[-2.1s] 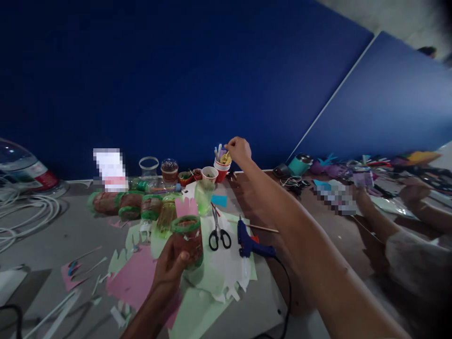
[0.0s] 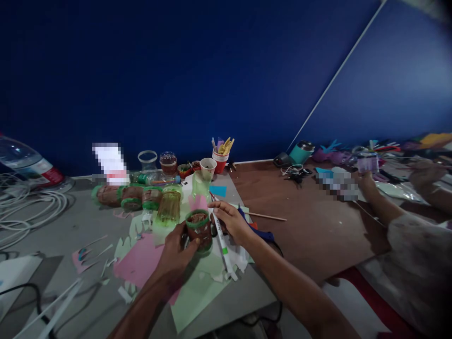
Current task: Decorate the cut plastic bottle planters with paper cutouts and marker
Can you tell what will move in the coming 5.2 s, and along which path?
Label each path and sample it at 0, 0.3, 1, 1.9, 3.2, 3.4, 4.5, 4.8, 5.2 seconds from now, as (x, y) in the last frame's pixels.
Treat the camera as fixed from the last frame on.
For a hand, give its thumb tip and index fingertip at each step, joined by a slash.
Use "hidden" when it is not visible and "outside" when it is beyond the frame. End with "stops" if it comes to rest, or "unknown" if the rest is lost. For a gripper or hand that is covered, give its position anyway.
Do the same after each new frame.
white acrylic marker with green band: (222, 241) (222, 244) (225, 240) (219, 233) (233, 235) (235, 236) (219, 211) (216, 217) (223, 207)
right hand: (213, 209)/(210, 208) (213, 210)/(208, 208) (217, 206)/(213, 208) (216, 241)/(209, 238) (231, 241)/(221, 239) (232, 243)/(223, 238) (215, 221)/(209, 212) (212, 223)/(204, 215) (217, 220)/(215, 211)

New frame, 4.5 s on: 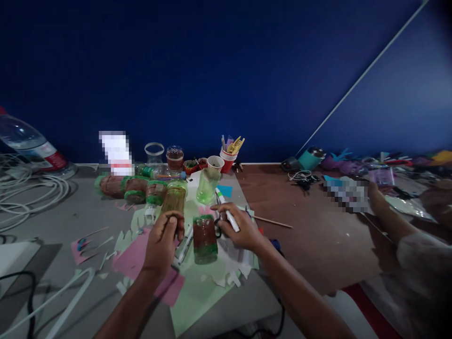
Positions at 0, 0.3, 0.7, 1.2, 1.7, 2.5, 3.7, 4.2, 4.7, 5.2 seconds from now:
brown and green bottle planter with pink paper cutout: (205, 238) (207, 239) (211, 233) (213, 245) (211, 244) (210, 245) hidden (210, 244) stops
white acrylic marker with green band: (228, 212) (223, 218) (232, 208) (237, 209) (249, 217) (254, 240) (251, 242) (258, 241) (257, 235) (258, 231)
left hand: (178, 217)/(180, 218) (182, 221)/(182, 220) (203, 227)/(202, 223) (216, 247)/(210, 237) (214, 249)/(207, 246) (213, 247)/(204, 245) unknown
right hand: (222, 222)/(217, 211) (218, 224)/(211, 215) (224, 221)/(223, 211) (232, 218)/(228, 204) (245, 220)/(243, 221) (236, 239)/(232, 240) (232, 238)/(228, 240) (237, 237)/(233, 237) (237, 232)/(235, 236) (238, 228)/(236, 232)

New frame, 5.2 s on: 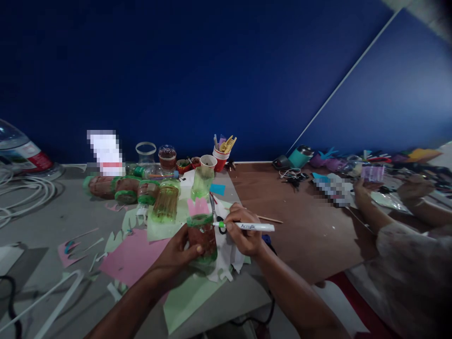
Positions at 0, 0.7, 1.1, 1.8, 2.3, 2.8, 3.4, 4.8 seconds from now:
white acrylic marker with green band: (246, 226) (246, 223) (247, 229) (241, 234) (237, 243) (235, 242) (237, 238) (240, 240)
right hand: (228, 224)/(226, 228) (229, 220)/(227, 225) (233, 228)/(227, 228) (224, 233)/(220, 235) (218, 240)/(216, 240) (218, 239)/(215, 239) (220, 235)/(217, 236) (222, 239)/(218, 238)

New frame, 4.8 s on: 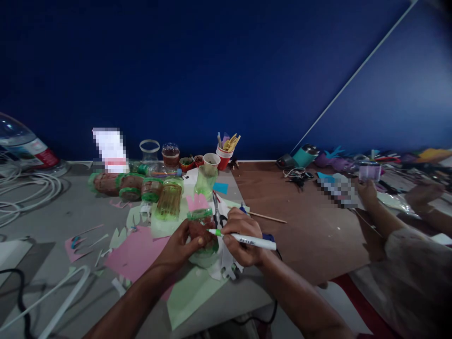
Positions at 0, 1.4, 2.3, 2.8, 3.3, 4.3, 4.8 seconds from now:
brown and green bottle planter with pink paper cutout: (203, 236) (203, 238) (204, 237) (204, 236) (206, 241) (213, 213) (202, 194)
white acrylic marker with green band: (244, 239) (247, 234) (248, 234) (259, 215) (235, 215) (241, 202) (232, 185)
right hand: (226, 237)/(222, 237) (228, 233)/(226, 236) (230, 233)/(228, 236) (250, 210)/(247, 195) (223, 213)/(217, 204) (229, 206)/(225, 197) (220, 190)/(215, 180)

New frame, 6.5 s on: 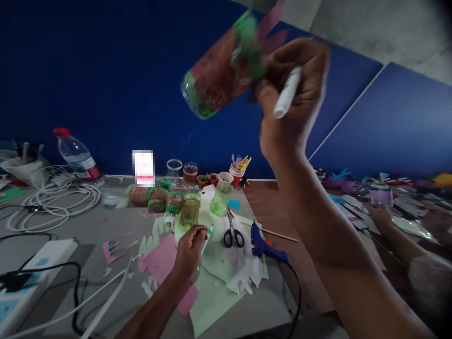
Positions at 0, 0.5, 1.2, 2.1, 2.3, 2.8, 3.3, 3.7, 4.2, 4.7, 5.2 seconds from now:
brown and green bottle planter with pink paper cutout: hidden (171, 157) (123, 167) (145, 163) (141, 174) (125, 208) (127, 210) (134, 208) stops
white acrylic marker with green band: hidden (189, 147) (137, 162) (158, 156) (158, 161) (136, 197) (146, 194) (230, 213) (238, 223) stops
left hand: (204, 231)/(207, 233) (209, 237)/(214, 241) (205, 237)/(211, 240) (206, 236)/(212, 240) (207, 237)/(213, 241) (205, 238)/(210, 244) (206, 237)/(211, 242) (204, 248)/(214, 235) (209, 245)/(220, 240) (193, 226)/(194, 225) (175, 220)/(174, 207)

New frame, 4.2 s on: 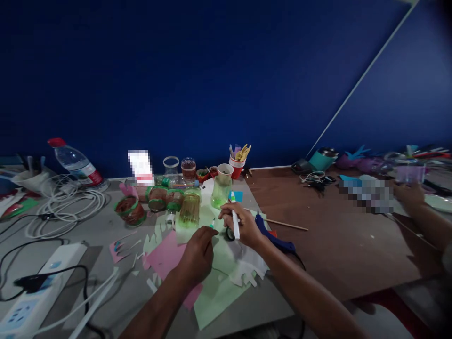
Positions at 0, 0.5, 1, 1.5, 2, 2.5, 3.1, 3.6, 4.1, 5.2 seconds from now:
white acrylic marker with green band: (235, 218) (234, 221) (234, 220) (236, 220) (235, 220) (227, 229) (215, 240) (221, 232) (224, 248) (226, 241)
brown and green bottle-top planter with white cap: (174, 202) (174, 202) (174, 202) (174, 202) (174, 202) (167, 198) (156, 191) (147, 190) (199, 221) (194, 229)
left hand: (209, 241)/(220, 235) (190, 223)/(193, 222) (173, 218)/(172, 206) (172, 218)/(166, 209) (173, 211)/(168, 209) unknown
right hand: (223, 217)/(220, 210) (225, 219)/(220, 213) (226, 219)/(221, 212) (227, 218)/(222, 212) (227, 218)/(222, 212) (220, 228)/(213, 221) (219, 242)/(210, 237) (220, 234)/(214, 227) (209, 247)/(209, 239) (210, 242)/(209, 229)

